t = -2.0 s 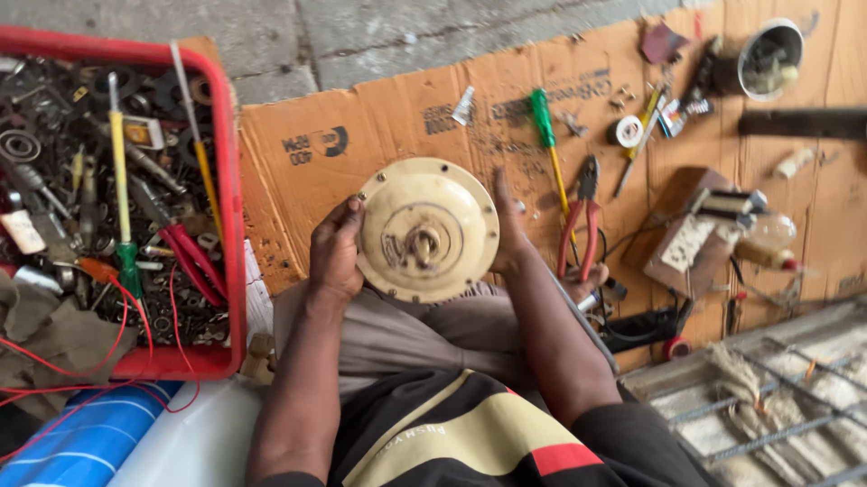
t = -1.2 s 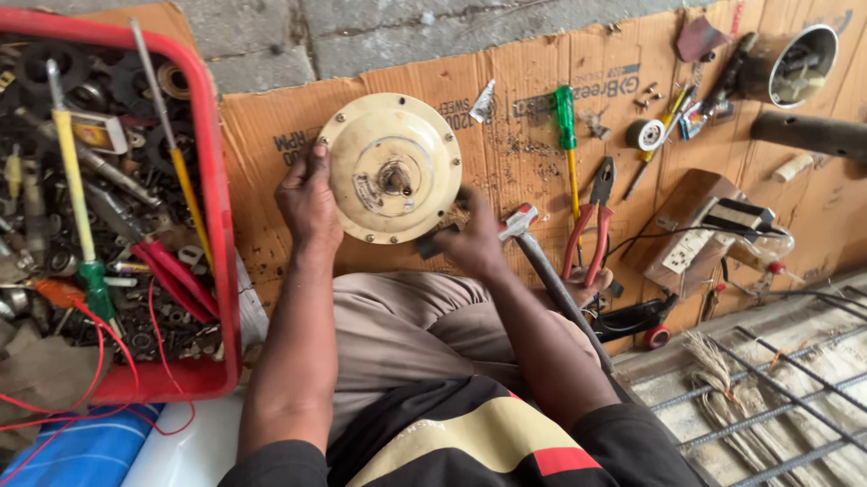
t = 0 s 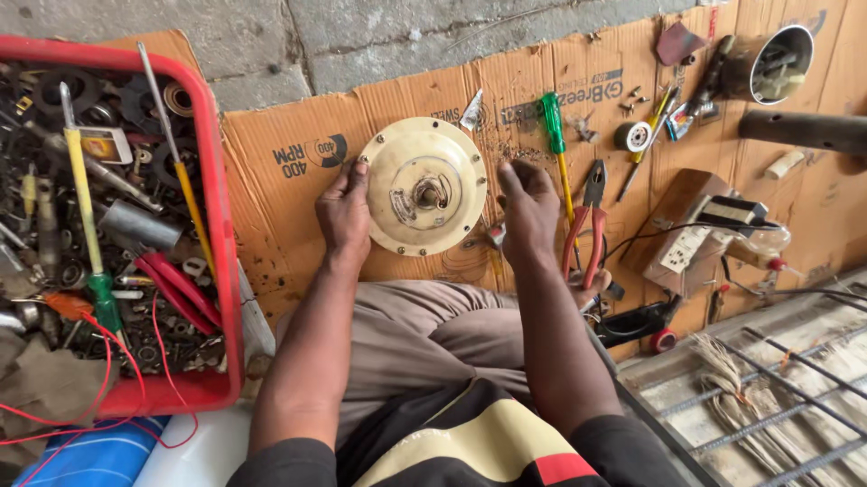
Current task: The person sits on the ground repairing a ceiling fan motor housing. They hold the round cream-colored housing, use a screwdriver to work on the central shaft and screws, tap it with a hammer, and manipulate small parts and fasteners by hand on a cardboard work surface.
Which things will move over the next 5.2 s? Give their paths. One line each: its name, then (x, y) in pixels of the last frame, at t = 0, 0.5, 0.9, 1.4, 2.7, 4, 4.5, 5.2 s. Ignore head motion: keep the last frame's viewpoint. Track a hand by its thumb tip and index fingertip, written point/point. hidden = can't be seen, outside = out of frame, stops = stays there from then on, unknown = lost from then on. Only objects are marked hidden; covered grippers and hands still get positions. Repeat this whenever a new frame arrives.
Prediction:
round cream fan motor housing: (421, 187) (415, 187) (414, 188) (414, 188) (407, 184) (417, 223) (411, 209) (422, 207)
left hand: (364, 150)/(364, 139) (387, 166)/(357, 162) (406, 175)/(362, 180) (412, 167)/(359, 175) (409, 174)/(356, 176) (419, 194)/(351, 188) (437, 204)/(401, 134) (443, 196)/(396, 140)
right hand: (496, 156)/(505, 148) (440, 164)/(460, 156) (437, 170)/(459, 167) (435, 164)/(456, 160) (426, 160)/(437, 171) (460, 163)/(474, 159) (463, 228)/(469, 222) (469, 245)/(484, 239)

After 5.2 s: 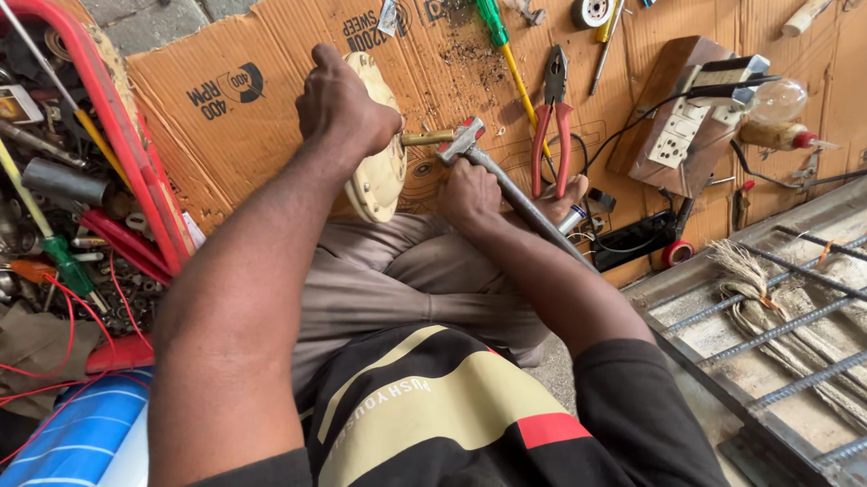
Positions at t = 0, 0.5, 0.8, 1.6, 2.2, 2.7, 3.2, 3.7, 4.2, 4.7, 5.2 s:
small amber-handled screwdriver: hidden (468, 154) (464, 139) (455, 177) (439, 172) (453, 165) (451, 160) (442, 121) (495, 127) stops
left hand: (393, 122)/(329, 68) (385, 108)/(314, 81) (385, 107)/(314, 82) (398, 130)/(341, 75) (395, 142)/(363, 78) (394, 139)/(358, 74) (397, 145)/(366, 79) (392, 140)/(346, 73) (395, 128)/(350, 64) (396, 131)/(354, 58) (395, 132)/(362, 64)
right hand: (442, 178)/(460, 170) (486, 170)/(488, 149) (479, 159)/(481, 139) (431, 150)/(436, 146) (420, 122)/(417, 156) (416, 157)/(425, 143) (453, 92)/(427, 143) (437, 111)/(453, 104) (504, 140)/(503, 111) (441, 148)/(451, 150) (459, 139)/(459, 142)

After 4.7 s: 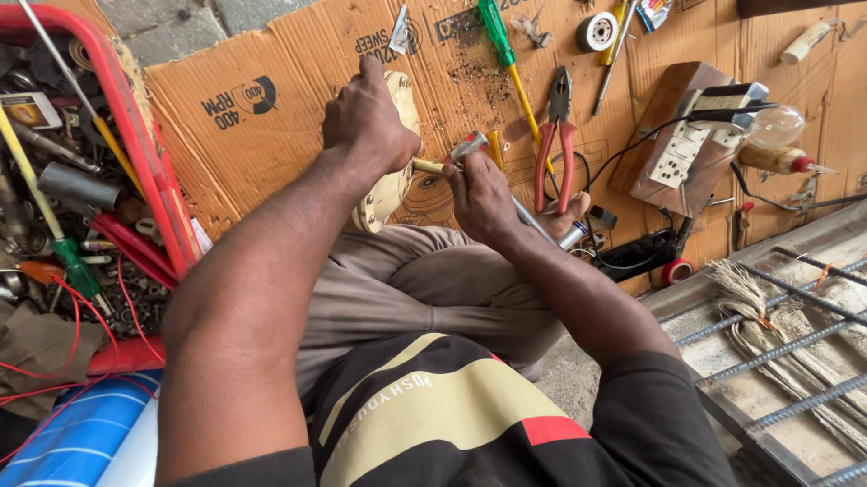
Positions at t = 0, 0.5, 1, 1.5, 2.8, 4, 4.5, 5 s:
round cream fan motor housing: (387, 152) (389, 152) (357, 157) (374, 158) (371, 150) (372, 135) (374, 135) (367, 133)
left hand: (403, 144)/(364, 73) (402, 145)/(371, 80) (380, 150)/(329, 102) (352, 155)/(330, 130) (406, 205)/(354, 114) (410, 192)/(355, 97) (410, 188)/(358, 96) (403, 180)/(350, 96)
right hand: (446, 162)/(456, 165) (464, 154)/(463, 156) (478, 147)/(473, 147) outside outside (437, 112)/(436, 103) (431, 102)/(430, 91) (423, 99)/(425, 91)

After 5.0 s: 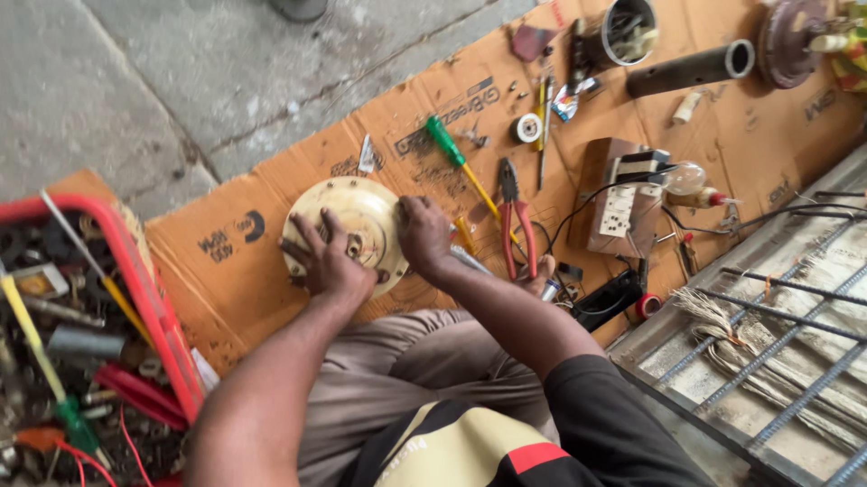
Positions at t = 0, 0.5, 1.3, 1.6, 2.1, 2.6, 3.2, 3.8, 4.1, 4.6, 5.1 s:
round cream fan motor housing: (347, 235) (345, 238) (342, 239) (344, 239) (346, 238) (342, 241) (336, 241) (338, 245) (341, 256) (342, 251) (348, 239)
small metal screw: (522, 95) (522, 95) (522, 95) (522, 95) (522, 95) (522, 95) (522, 95) (522, 95) (490, 127) (445, 171) (404, 211)
left hand: (386, 271)/(327, 207) (375, 271)/(324, 208) (378, 274)/(323, 209) (381, 276)/(325, 209) (385, 276)/(327, 211) (381, 280)/(325, 215) (378, 282)/(319, 218) (374, 271)/(307, 215) (379, 285)/(316, 228) (382, 279)/(314, 225) (389, 265)/(319, 209)
right hand: (393, 200)/(393, 194) (385, 202)/(394, 201) (382, 199)/(398, 194) (382, 198)/(397, 199) (386, 200)/(398, 202) (385, 201)/(397, 203) (382, 199)/(394, 202) (519, 87)/(525, 77) (514, 94)/(521, 93) (498, 119)/(494, 113) (405, 210)/(401, 209)

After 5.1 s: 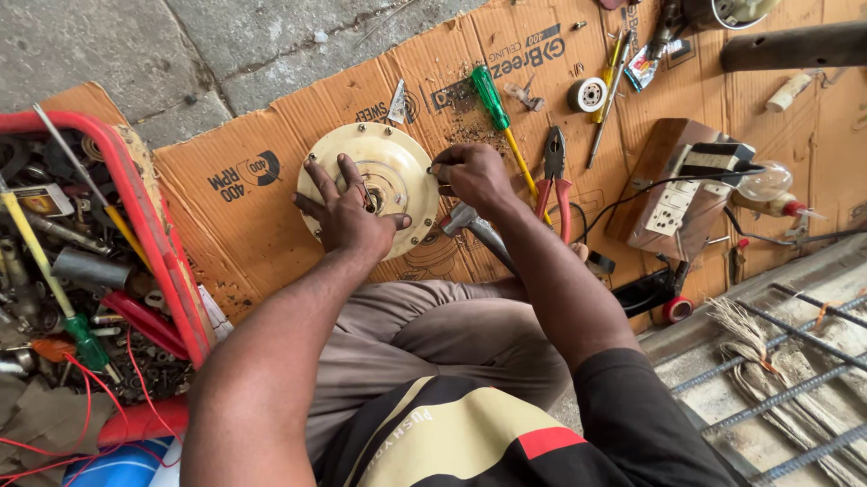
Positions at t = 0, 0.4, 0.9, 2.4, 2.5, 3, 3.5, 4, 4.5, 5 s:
round cream fan motor housing: (368, 191) (370, 190) (365, 188) (366, 188) (367, 189) (365, 189) (364, 197) (357, 206) (355, 172) (366, 175)
small metal screw: (578, 24) (578, 24) (578, 24) (578, 24) (578, 24) (578, 24) (578, 24) (568, 43) (446, 205) (431, 189)
left hand: (408, 224)/(342, 154) (409, 223)/(345, 150) (405, 222)/(342, 151) (406, 223)/(340, 152) (406, 221)/(340, 152) (405, 223)/(340, 153) (404, 231)/(332, 163) (394, 239)/(323, 177) (389, 198)/(292, 195) (398, 199)/(324, 147)
right hand: (434, 167)/(429, 166) (430, 160)/(426, 153) (420, 166)/(432, 171) (419, 160)/(437, 170) (418, 158)/(435, 164) (419, 164)/(437, 168) (547, 54)/(550, 52) (562, 27)/(563, 19) (445, 199)/(440, 188) (433, 180)/(430, 170)

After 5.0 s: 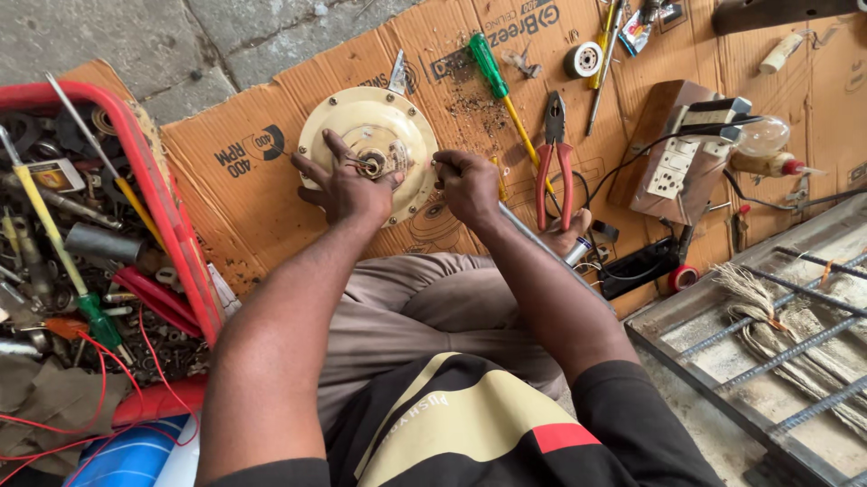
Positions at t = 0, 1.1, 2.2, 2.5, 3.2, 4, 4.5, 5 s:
round cream fan motor housing: (368, 156) (367, 159) (360, 168) (359, 163) (372, 154) (381, 172) (385, 177) (387, 176)
green-handled screwdriver with thin yellow shaft: (505, 99) (505, 99) (495, 89) (473, 86) (653, 107) (565, 120) (582, 178) (562, 175)
left hand: (401, 179)/(326, 129) (400, 179)/(326, 130) (390, 185)/(323, 142) (388, 176)/(319, 128) (345, 160)/(331, 150) (358, 169)/(339, 157) (347, 175)/(340, 171) (356, 176)/(342, 165)
right hand: (434, 157)/(431, 147) (426, 148)/(438, 154) (476, 85)/(488, 66) (448, 76)/(458, 60) (660, 98)/(815, 12) (613, 105)/(734, 53) (622, 164)/(733, 134) (592, 157)/(683, 127)

